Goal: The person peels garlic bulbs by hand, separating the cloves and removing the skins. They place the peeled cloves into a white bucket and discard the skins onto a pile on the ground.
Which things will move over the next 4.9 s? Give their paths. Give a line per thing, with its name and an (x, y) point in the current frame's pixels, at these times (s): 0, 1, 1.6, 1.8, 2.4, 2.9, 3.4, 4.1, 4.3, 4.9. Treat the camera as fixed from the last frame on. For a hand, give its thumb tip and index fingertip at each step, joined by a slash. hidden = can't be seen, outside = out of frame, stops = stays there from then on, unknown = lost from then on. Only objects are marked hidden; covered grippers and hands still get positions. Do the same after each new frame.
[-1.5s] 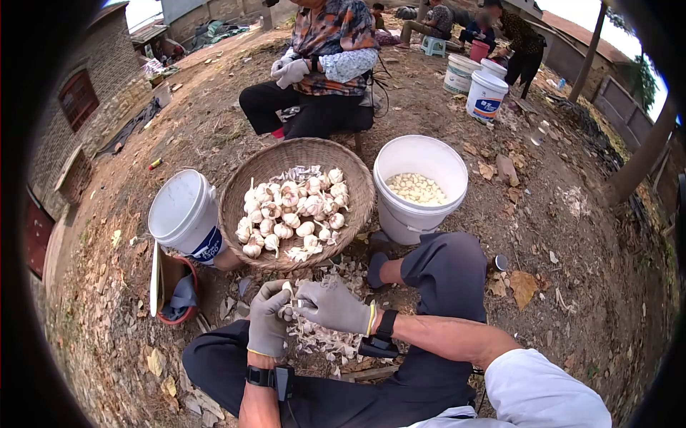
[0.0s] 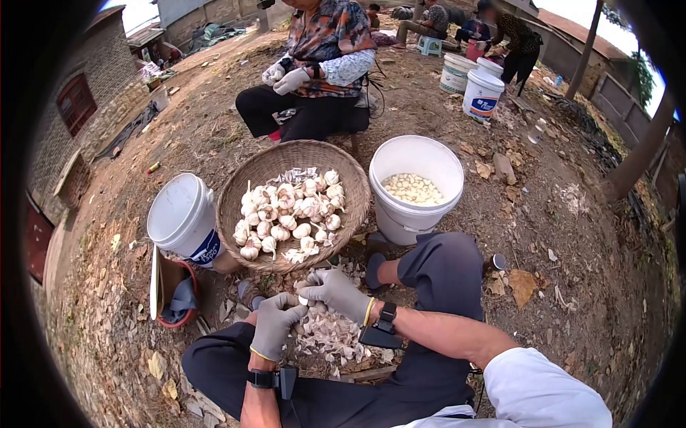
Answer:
handful of peeled garlic cloves: (303, 293) (303, 293) (318, 265) (318, 269) (338, 260) (357, 244) (383, 208) hidden hidden hidden
small metal peeling knife: (310, 282) (312, 278) (329, 272) (331, 274) (351, 269) (373, 246) (396, 215) hidden hidden hidden
left hand: (305, 308)/(304, 310) (300, 306)/(300, 309) (299, 310)/(301, 303) (303, 312)/(303, 300) (314, 315)/(309, 308) (325, 324)/(317, 318) (328, 331)/(320, 323) (326, 334)/(317, 329) (324, 335)/(316, 330) (319, 335)/(311, 330)
right hand: (302, 291)/(302, 292) (298, 284)/(305, 295) (321, 246)/(308, 266) (324, 245)/(306, 264) (342, 238)/(329, 252) (367, 216)/(348, 232) (389, 182)/(372, 197) (342, 190)/(341, 191) (313, 219)/(316, 217) (296, 235)/(304, 229)

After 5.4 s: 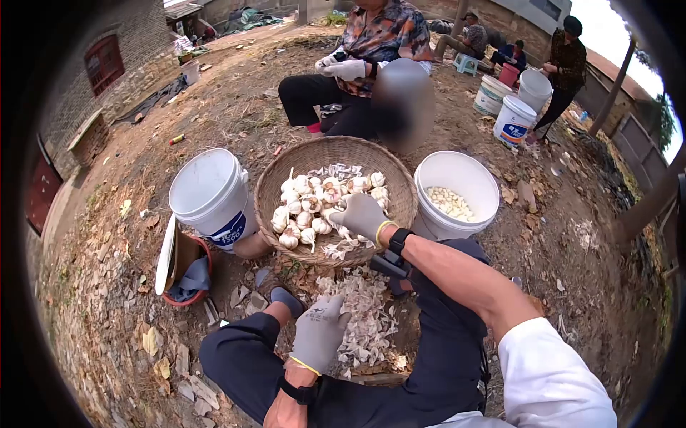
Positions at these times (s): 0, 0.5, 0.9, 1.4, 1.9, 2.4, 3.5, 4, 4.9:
garlic bulb: (332, 216) (336, 278) (349, 282) (348, 285) (349, 291) (348, 291) (343, 288) (336, 290) (330, 294)
left hand: (349, 315)/(341, 300) (345, 288)/(327, 259) (364, 292)/(347, 268) (367, 291)/(350, 269) (369, 293)/(349, 287) (370, 293)/(351, 286) (353, 281)/(353, 271) (354, 287)/(354, 282) (337, 281)/(339, 277)
right hand: (334, 217)/(348, 216) (345, 266)/(350, 285) (353, 279)/(361, 282) (354, 277)/(364, 280) (348, 275)/(358, 280) (348, 273)/(356, 281) (353, 263)/(355, 278) (349, 276)/(342, 283) (350, 281)/(351, 276)

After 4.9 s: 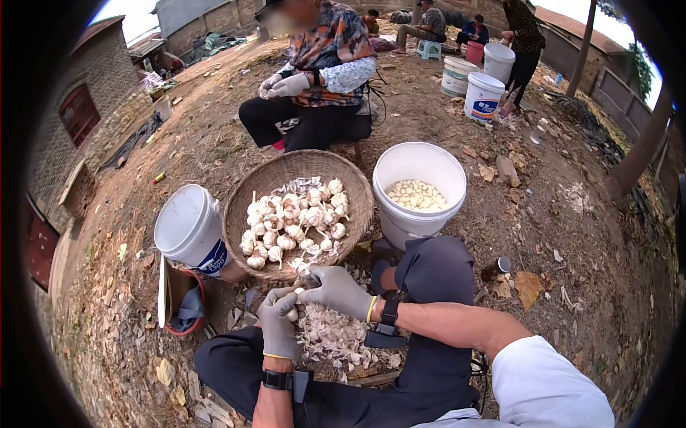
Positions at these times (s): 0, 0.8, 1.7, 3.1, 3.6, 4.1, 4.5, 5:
small metal peeling knife: (308, 279) hidden hidden hidden (311, 279) (314, 287) (316, 288) (319, 294)
right hand: (302, 293)/(307, 287) (305, 282)/(309, 290) (307, 282)/(308, 283) (309, 272)/(311, 285) (311, 287)/(313, 284) (310, 295)/(316, 285) (317, 297)/(319, 287) (320, 304)/(323, 293)

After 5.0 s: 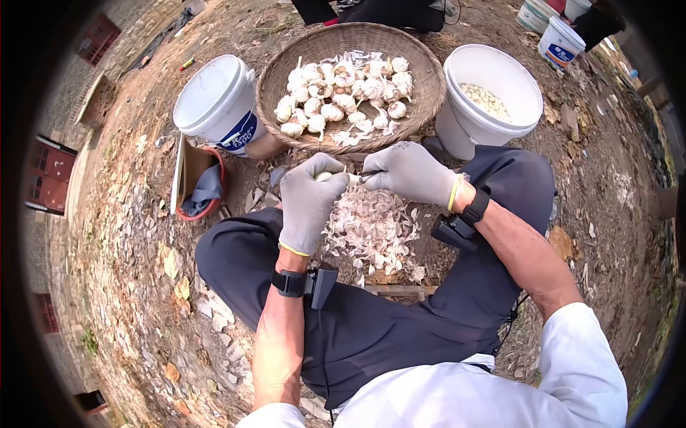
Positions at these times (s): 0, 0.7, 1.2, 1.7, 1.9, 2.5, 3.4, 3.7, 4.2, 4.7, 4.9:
small metal peeling knife: (369, 174) (366, 181) (367, 154) (368, 148) (369, 148) (376, 140) (386, 128) (370, 145) (368, 153) (378, 142) (372, 150)
handful of peeled garlic cloves: hidden hidden hidden hidden hidden hidden (387, 154) (385, 158) (383, 165) (380, 172) (378, 176)
left hand: (343, 177)/(342, 176) (341, 180)/(342, 177) (339, 169)/(341, 167) (336, 166)/(338, 162) (334, 159)/(338, 158) (339, 157)/(342, 156) (335, 159)/(337, 163) (330, 151)/(339, 161) (343, 160)/(349, 159) (332, 163)/(333, 157) (336, 162)/(334, 158)
right hand: (368, 187)/(374, 175) (374, 196)/(370, 188) (363, 170)/(375, 168) (359, 174)/(361, 174) (359, 171)/(358, 168) (365, 159)/(361, 164) (377, 136)/(366, 146) (358, 165)/(353, 163) (353, 171)/(362, 158) (356, 150)/(359, 163) (360, 146)/(358, 175)

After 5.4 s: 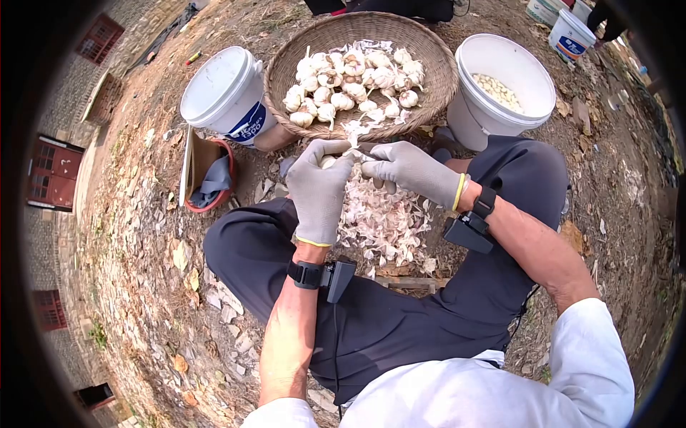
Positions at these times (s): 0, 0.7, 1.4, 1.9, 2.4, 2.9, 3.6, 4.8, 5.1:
garlic bulb: (337, 162) (344, 166) (346, 174) (342, 174) (341, 177) (346, 164) (352, 155) (352, 162) (350, 164)
small metal peeling knife: (370, 157) (376, 164) (376, 163) (374, 164) (374, 152) (390, 131) (391, 132) (400, 133) (401, 135)
left hand: (350, 155)/(347, 148) (353, 166)/(352, 156) (347, 161)/(347, 150) (340, 152)/(343, 156) (339, 151)/(342, 157) (356, 150)/(354, 149) (367, 159)/(361, 152) (365, 168)/(366, 165) (362, 167)/(361, 160)
right hand: (361, 168)/(369, 176) (368, 176)/(378, 191) (368, 176)/(378, 191) (365, 179)/(376, 174) (360, 168)/(366, 151) (369, 151)/(370, 150) (373, 150)/(368, 142) (377, 145)/(378, 158) (380, 146)/(382, 159)

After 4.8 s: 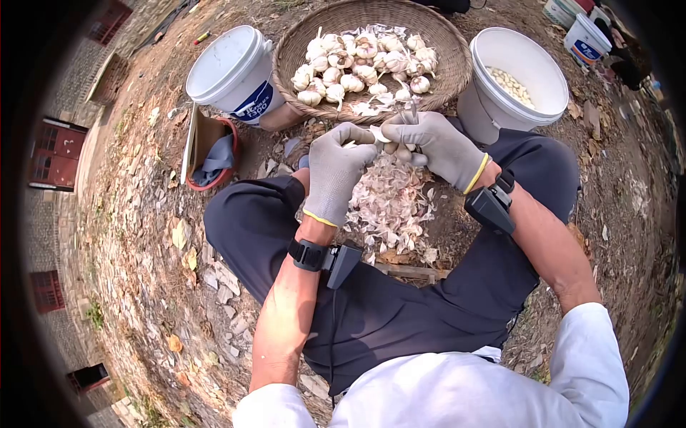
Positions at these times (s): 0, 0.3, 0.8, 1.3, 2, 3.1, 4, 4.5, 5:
garlic bulb: (359, 142) (357, 144) (363, 147) (363, 148) (342, 150) (354, 151) (361, 129) (370, 134) (378, 139)
small metal peeling knife: (411, 116) (412, 117) (413, 116) (406, 120) (415, 110) (417, 100) (401, 111) (401, 116) (408, 119)
left hand: (373, 149)/(373, 146) (369, 148)/(369, 141) (382, 145)/(381, 144) (380, 141)/(378, 144) (347, 130)/(350, 134) (329, 115)/(371, 129) (378, 125)/(369, 110) (389, 133)/(381, 123) (393, 142)/(391, 123)
right hand: (387, 126)/(387, 140) (389, 127)/(390, 141) (388, 130)/(392, 143) (381, 133)/(385, 146) (400, 114)/(381, 133) (393, 114)/(389, 112) (379, 123)/(378, 127) (384, 123)/(382, 132) (391, 118)/(391, 138)

